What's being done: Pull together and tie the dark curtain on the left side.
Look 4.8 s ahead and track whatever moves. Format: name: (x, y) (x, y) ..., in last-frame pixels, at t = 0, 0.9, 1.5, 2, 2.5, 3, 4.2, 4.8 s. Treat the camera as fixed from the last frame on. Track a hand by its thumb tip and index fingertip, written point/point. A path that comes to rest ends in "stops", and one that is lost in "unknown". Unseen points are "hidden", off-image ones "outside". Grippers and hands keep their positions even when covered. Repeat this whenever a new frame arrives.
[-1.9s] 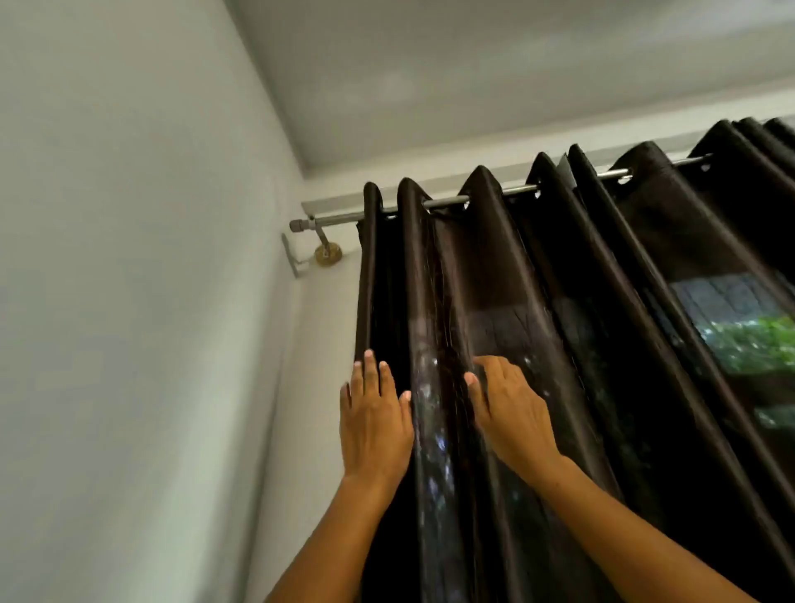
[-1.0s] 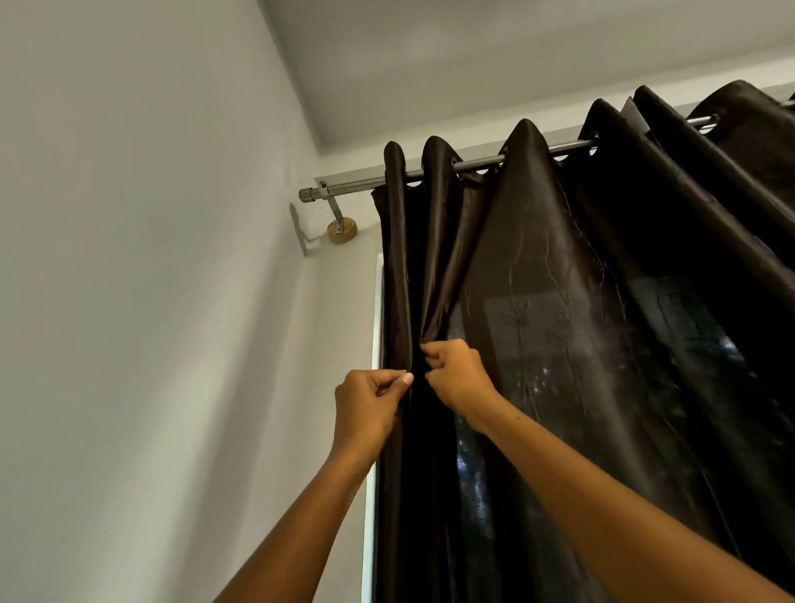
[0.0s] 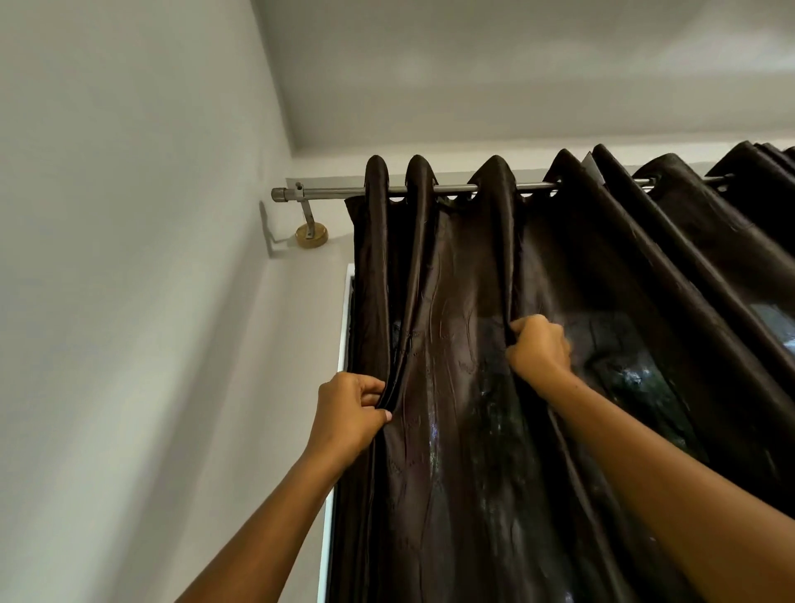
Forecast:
dark brown curtain panel: (460, 385) (466, 387) (475, 353) (421, 361) (458, 330) (465, 362) outside outside
left hand: (392, 409)/(383, 376) (430, 350)/(419, 352) (418, 322)/(408, 320) (398, 328)/(391, 322) (438, 291)/(437, 270) (458, 341)/(438, 306) outside outside
right hand: (522, 349)/(514, 333) (442, 314)/(437, 335) (544, 314)/(547, 299) (435, 301)/(429, 293) (489, 277)/(479, 266) (483, 319)/(469, 317) outside outside

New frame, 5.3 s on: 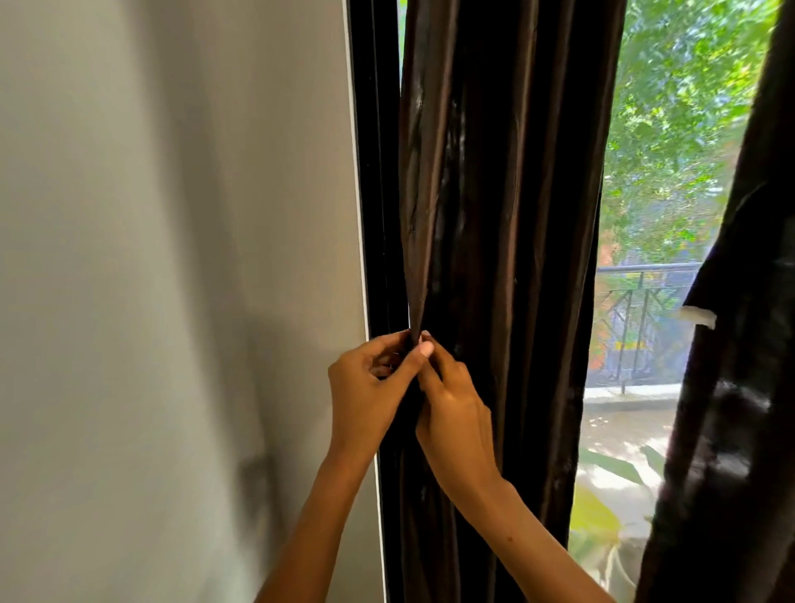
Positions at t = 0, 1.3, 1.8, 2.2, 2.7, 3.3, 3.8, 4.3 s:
dark brown curtain panel: (497, 305) (469, 294) (474, 298) (477, 309) (477, 302) (477, 299) (478, 289) (481, 293)
left hand: (424, 346)/(417, 329) (394, 358)/(385, 341) (364, 351)/(360, 346) (385, 357)/(380, 346) (365, 348)/(361, 339) (381, 351)/(382, 341) (370, 345)/(370, 342) (401, 349)/(400, 346)
right hand: (424, 400)/(415, 339) (396, 401)/(377, 361) (421, 368)/(421, 329) (388, 397)/(378, 340) (416, 358)/(423, 331) (391, 394)/(377, 341) (415, 359)/(424, 326) (403, 400)/(389, 347)

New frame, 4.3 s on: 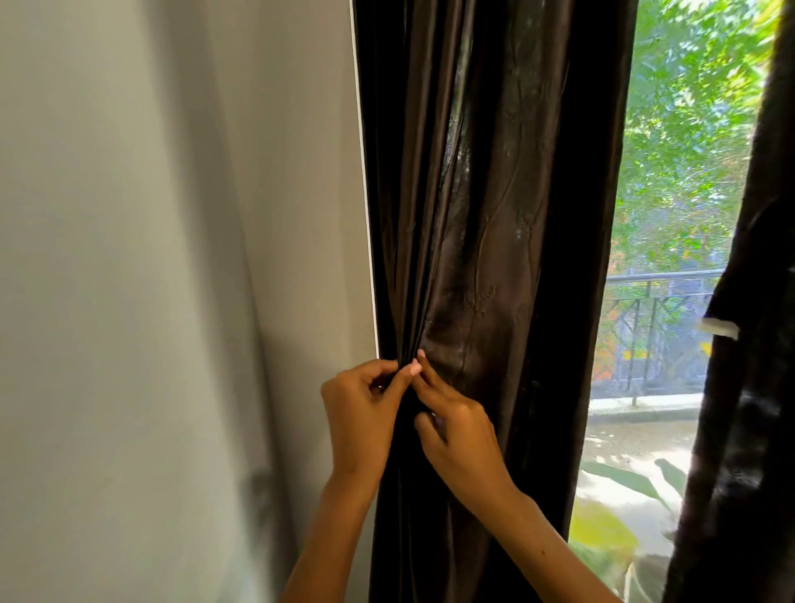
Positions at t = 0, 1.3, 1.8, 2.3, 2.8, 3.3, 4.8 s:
dark brown curtain panel: (491, 305) (498, 288) (509, 293) (505, 292) (477, 287) (473, 282) (449, 298)
left hand: (415, 360)/(413, 357) (393, 354)/(392, 351) (409, 362)/(415, 355) (405, 356)/(400, 354) (419, 357)/(421, 356) (427, 351)/(424, 363) (433, 361)/(428, 353)
right hand: (417, 410)/(402, 358) (440, 349)/(483, 315) (436, 405)/(430, 343) (433, 361)/(509, 312) (445, 384)/(440, 344) (443, 405)/(418, 371) (466, 399)/(452, 339)

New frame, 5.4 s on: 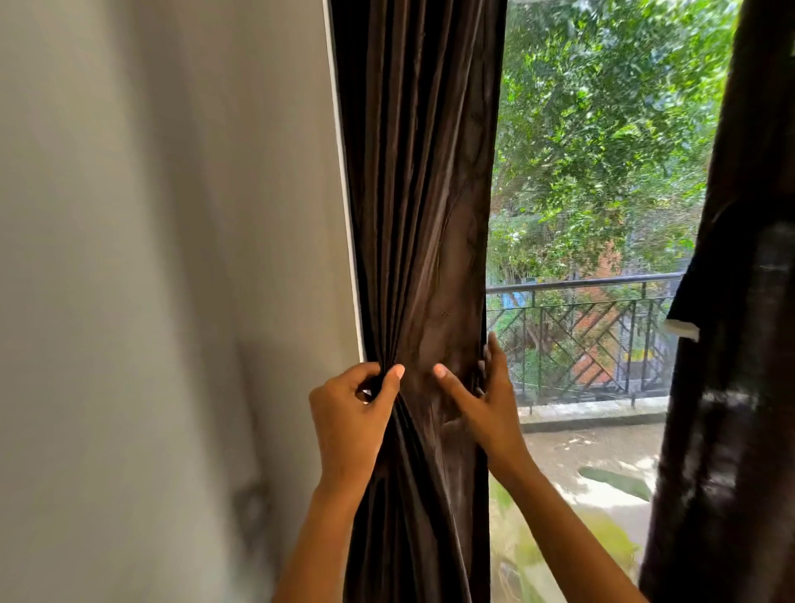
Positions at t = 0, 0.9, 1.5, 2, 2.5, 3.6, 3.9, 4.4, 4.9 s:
dark brown curtain panel: (422, 305) (413, 288) (416, 283) (415, 297) (417, 316) (415, 303) (415, 306) (445, 302) (462, 302)
dark fabric curtain tie: hidden hidden (457, 369) (427, 367) (435, 379) (454, 373) (445, 376) (459, 360) (471, 362)
left hand: (400, 362)/(393, 369) (426, 369)/(408, 351) (424, 370)/(411, 358) (461, 377)/(453, 357) (432, 366)/(428, 359) (460, 375)/(450, 375) (436, 378)/(429, 378) (450, 365)/(443, 328) (434, 354)/(424, 357)
right hand: (432, 368)/(475, 326) (424, 415)/(403, 364) (448, 377)/(470, 372) (455, 377)/(434, 350) (448, 401)/(448, 392) (462, 361)/(454, 347) (462, 371)/(455, 362) (481, 347)/(473, 351) (510, 355)/(504, 359)

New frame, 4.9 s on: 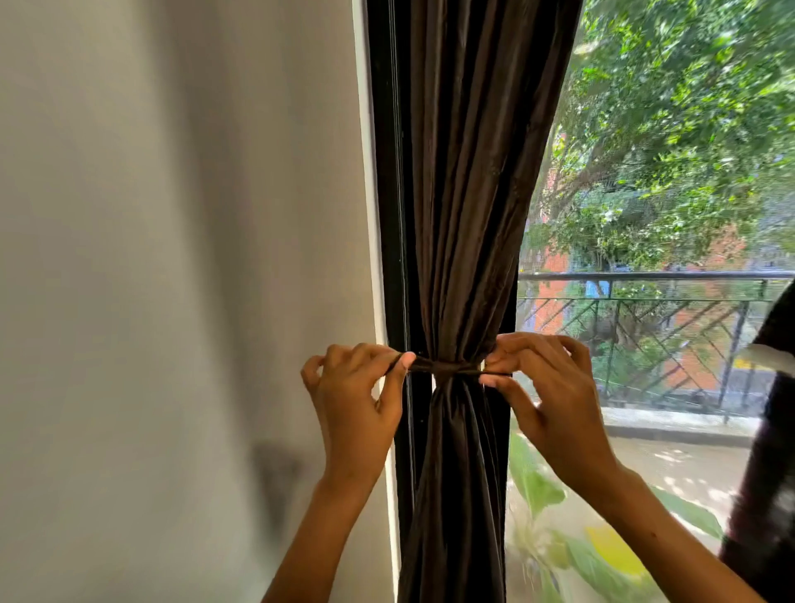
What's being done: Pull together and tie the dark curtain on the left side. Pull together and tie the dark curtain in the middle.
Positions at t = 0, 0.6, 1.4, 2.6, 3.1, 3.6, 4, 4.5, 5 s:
dark brown curtain panel: (466, 298) (491, 279) (467, 274) outside stops
dark brown curtain panel: (770, 472) (770, 472) (770, 472) (770, 472) hidden outside outside outside outside
dark fabric curtain tie: (450, 368) (477, 369) (446, 362) hidden hidden hidden hidden hidden hidden
left hand: (409, 355)/(406, 355) (440, 361)/(441, 366) (405, 355)/(406, 361) outside outside outside outside outside outside
right hand: (492, 366)/(489, 369) (529, 371)/(521, 365) (488, 369)/(481, 361) unknown

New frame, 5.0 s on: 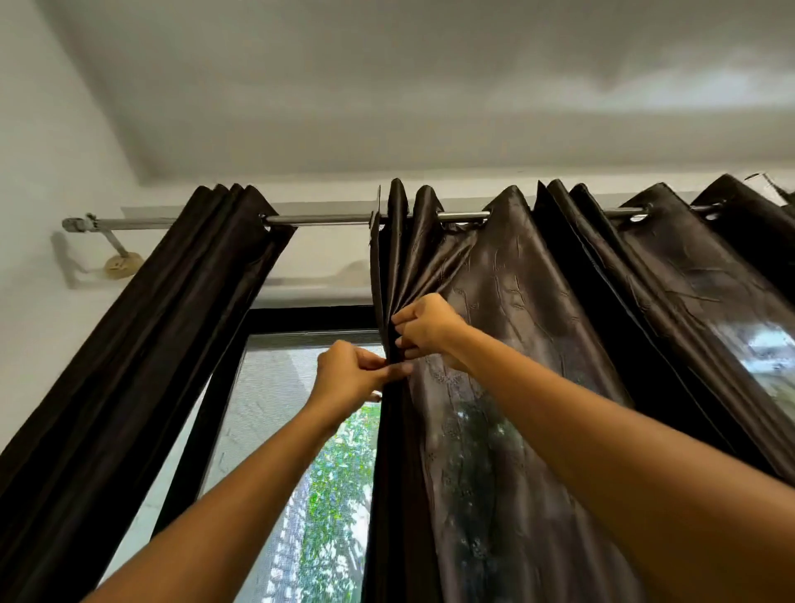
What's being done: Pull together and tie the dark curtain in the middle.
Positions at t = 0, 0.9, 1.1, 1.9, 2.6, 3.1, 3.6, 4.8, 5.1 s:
dark brown curtain panel: (478, 398) (491, 405) (466, 409) (442, 400) (444, 409) (425, 407) (435, 489) outside outside
left hand: (413, 366)/(397, 375) (396, 391)/(393, 382) (386, 366)/(388, 379) (412, 395)/(409, 384) (427, 395)/(418, 384) (414, 408)/(400, 393) (406, 563)/(394, 552) outside outside
right hand: (403, 337)/(389, 329) (398, 341)/(391, 335) (392, 346)/(380, 335) (489, 371)/(486, 369) (463, 370)/(456, 353) (445, 386)/(446, 377) (463, 537)/(448, 508) outside outside

